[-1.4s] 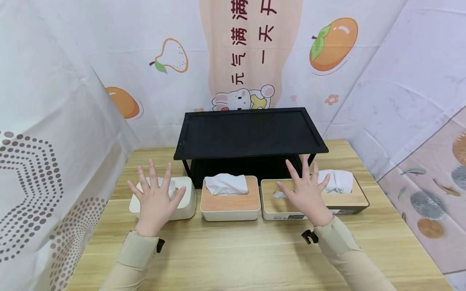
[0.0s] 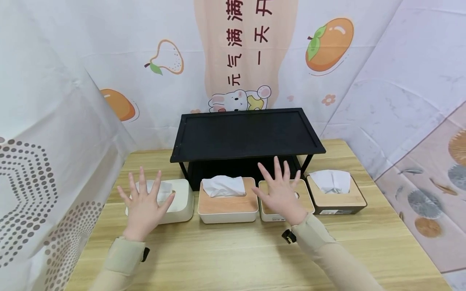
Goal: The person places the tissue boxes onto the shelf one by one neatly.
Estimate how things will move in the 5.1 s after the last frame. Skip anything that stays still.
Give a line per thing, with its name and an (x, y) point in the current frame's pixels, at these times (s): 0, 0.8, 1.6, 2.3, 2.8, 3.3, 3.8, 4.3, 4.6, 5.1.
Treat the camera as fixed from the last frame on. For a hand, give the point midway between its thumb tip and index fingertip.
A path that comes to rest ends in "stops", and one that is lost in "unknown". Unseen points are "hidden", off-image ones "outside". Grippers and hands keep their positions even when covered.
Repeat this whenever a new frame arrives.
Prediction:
cream tissue box: (163, 200) (163, 200) (163, 200) (163, 200) (163, 200) (160, 202) (154, 195) (154, 187) (157, 182) (163, 176)
left hand: (163, 184) (136, 201) (138, 208) (139, 208) (141, 209) (143, 210) (133, 211) (133, 205) (134, 200) (137, 195)
right hand: (254, 177) (202, 197) (175, 208) (172, 206) (171, 206) (171, 206) (166, 201) (170, 195) (176, 193) (184, 186)

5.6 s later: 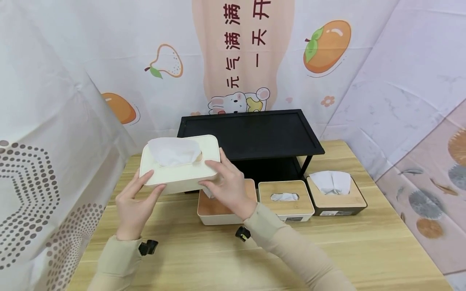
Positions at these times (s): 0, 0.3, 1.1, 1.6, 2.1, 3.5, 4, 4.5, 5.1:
cream tissue box: (180, 164) (194, 156) (207, 143) (209, 137) (208, 133) (209, 125) stops
left hand: (154, 181) (169, 170) (184, 148) (187, 139) (188, 135) (190, 127) (189, 127) (186, 136) (198, 164)
right hand: (200, 173) (213, 166) (223, 147) (224, 137) (222, 132) (223, 124) (226, 125) (234, 137) (236, 168)

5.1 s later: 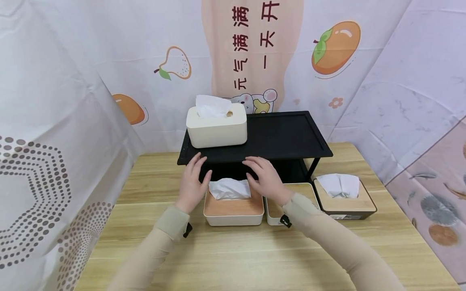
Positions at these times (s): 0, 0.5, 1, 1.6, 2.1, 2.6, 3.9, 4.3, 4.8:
white tissue box with orange wooden lid: (234, 202) (234, 202) (234, 202) (234, 202) (234, 202) (234, 202) (230, 199) (231, 194) (235, 191)
left hand: (206, 165) (208, 185) (206, 197) (211, 208) (213, 209) (213, 209) (209, 210) (210, 206) (211, 204)
right hand: (243, 169) (252, 188) (259, 201) (255, 212) (253, 212) (250, 212) (245, 209) (248, 204) (253, 203)

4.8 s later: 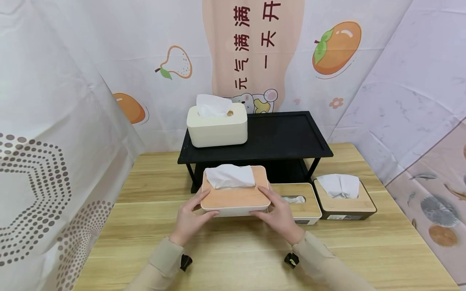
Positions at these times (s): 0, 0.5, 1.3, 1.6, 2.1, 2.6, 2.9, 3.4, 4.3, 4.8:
white tissue box with orange wooden lid: (235, 191) (244, 180) (267, 168) (276, 162) (284, 153) (288, 142) (288, 138) (286, 132) (284, 124) (284, 122)
left hand: (211, 203) (219, 194) (239, 182) (247, 176) (257, 163) (264, 148) (265, 142) (265, 134) (265, 127) (265, 125)
right hand: (254, 202) (264, 196) (288, 184) (298, 179) (304, 166) (308, 151) (307, 144) (305, 134) (301, 125) (301, 123)

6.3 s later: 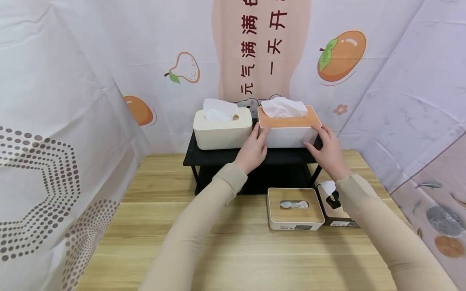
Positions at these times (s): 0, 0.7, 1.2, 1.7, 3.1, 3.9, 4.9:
small white tissue box with bamboo lid: (295, 209) (295, 209) (295, 209) (295, 209) (294, 208) (291, 208) (277, 208)
left hand: (268, 135) (271, 159) (272, 180) (272, 192) (279, 215) (274, 215) (260, 215)
right hand: (309, 135) (311, 160) (308, 179) (306, 194) (310, 216) (305, 218) (292, 219)

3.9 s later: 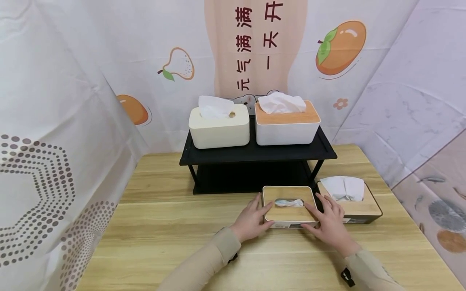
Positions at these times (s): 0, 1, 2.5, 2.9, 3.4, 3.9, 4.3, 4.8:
small white tissue box with bamboo lid: (290, 207) (276, 207) (267, 205) (258, 200) (241, 194) (230, 191) (227, 190) (225, 192)
left hand: (273, 214) (259, 214) (253, 214) (243, 209) (227, 204) (216, 202) (212, 202) (211, 203)
right hand: (304, 216) (291, 217) (280, 212) (269, 208) (253, 203) (240, 200) (237, 198) (235, 199)

